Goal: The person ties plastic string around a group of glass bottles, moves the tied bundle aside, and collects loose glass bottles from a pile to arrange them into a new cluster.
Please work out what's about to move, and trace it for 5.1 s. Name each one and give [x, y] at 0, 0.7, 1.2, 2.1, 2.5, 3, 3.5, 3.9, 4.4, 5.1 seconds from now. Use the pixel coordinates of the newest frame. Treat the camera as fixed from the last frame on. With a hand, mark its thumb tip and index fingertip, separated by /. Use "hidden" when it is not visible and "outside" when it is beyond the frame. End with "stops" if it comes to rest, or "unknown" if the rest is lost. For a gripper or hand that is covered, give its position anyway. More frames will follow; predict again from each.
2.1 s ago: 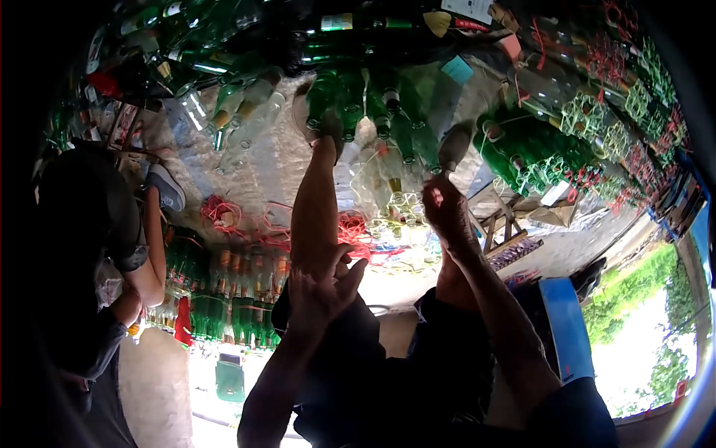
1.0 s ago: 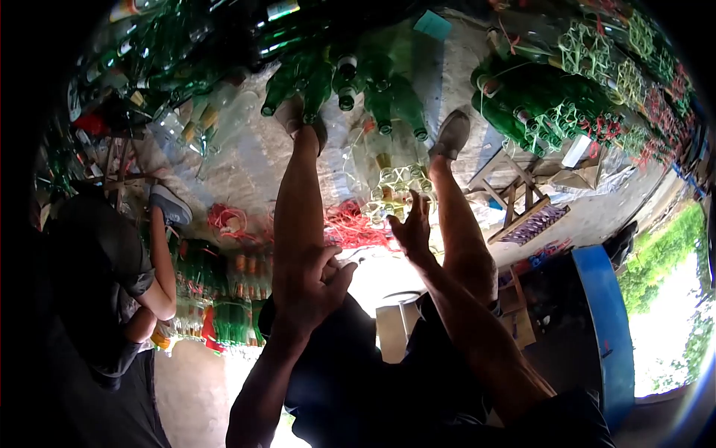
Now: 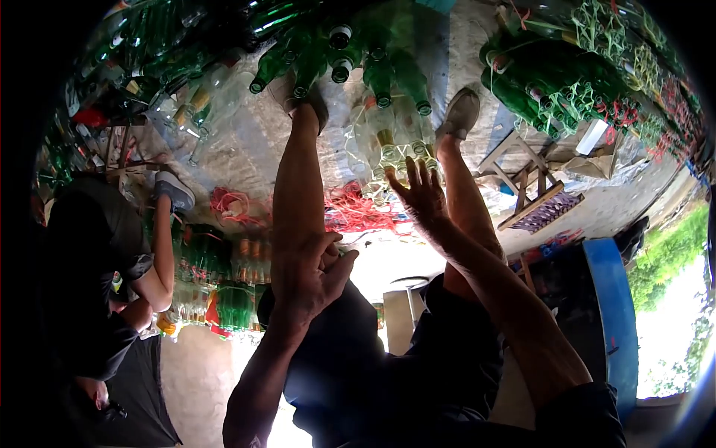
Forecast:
bundle of clear glass bottles tied with yellow string: [394, 146] [394, 146] [394, 146] [389, 146] [398, 163] [416, 205] [497, 204] outside hidden outside
left hand: [352, 253]/[342, 242] [354, 253]/[343, 241] [354, 258]/[344, 245] [350, 258]/[338, 242] [348, 259]/[333, 246] [344, 263]/[323, 244] [314, 270]/[292, 258] [277, 262]/[256, 245] [351, 220]/[332, 213] [342, 216]/[337, 205]
right hand: [401, 186]/[395, 166] [398, 194]/[388, 179] [394, 184]/[392, 172] [387, 188]/[392, 186] [394, 216]/[396, 215] [420, 298]/[417, 294] [528, 339]/[525, 334] [653, 52]/[651, 83] unknown

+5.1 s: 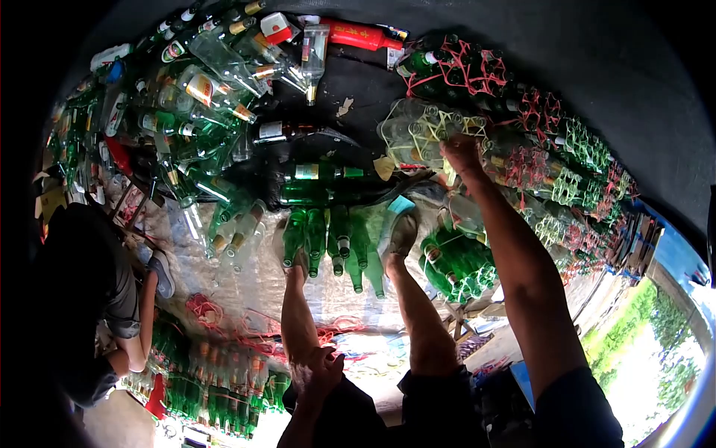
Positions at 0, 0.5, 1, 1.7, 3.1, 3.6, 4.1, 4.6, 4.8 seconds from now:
bundle of clear glass bottles tied with yellow string: [431, 134] [434, 142] [434, 150] stops
wooden folding stool with woven seat: [468, 330] [468, 330] [468, 330] [468, 330] [468, 330] [436, 323] [404, 330] [396, 336] [392, 334]
left hand: [340, 355]/[335, 348] [348, 356]/[339, 352] [346, 355]/[339, 350] [344, 371]/[335, 367] [361, 369]/[361, 364] [361, 372]/[360, 366] [358, 383]/[353, 378] [363, 366]/[357, 361] [348, 347]/[344, 342]
right hand: [442, 142]/[446, 148] [435, 151]/[446, 155] [474, 193]/[476, 179] [436, 331]/[435, 323] [454, 338]/[455, 333] [432, 344]/[431, 339] [427, 330]/[422, 323] [391, 313]/[388, 301] [357, 286]/[357, 274]

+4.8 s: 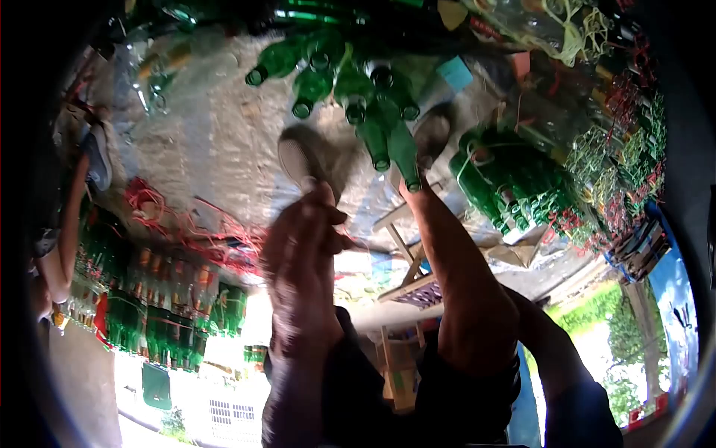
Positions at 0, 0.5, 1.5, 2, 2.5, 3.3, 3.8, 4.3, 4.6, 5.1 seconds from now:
left hand: [346, 279]/[338, 266] [224, 323]/[222, 297] outside/[309, 441] [278, 427]/[272, 417] [336, 400]/[322, 403] [353, 377]/[351, 381] [369, 372]/[365, 371] [325, 341]/[325, 334] [325, 296]/[322, 291] [300, 281]/[290, 276]
right hand: [375, 163]/[377, 144] [354, 159]/[365, 141] [444, 268]/[483, 258] [475, 265]/[480, 253] [511, 282]/[514, 279] [510, 335]/[518, 327] [504, 331]/[514, 319] [523, 316]/[525, 306] [526, 368]/[532, 354] [494, 321]/[492, 316]

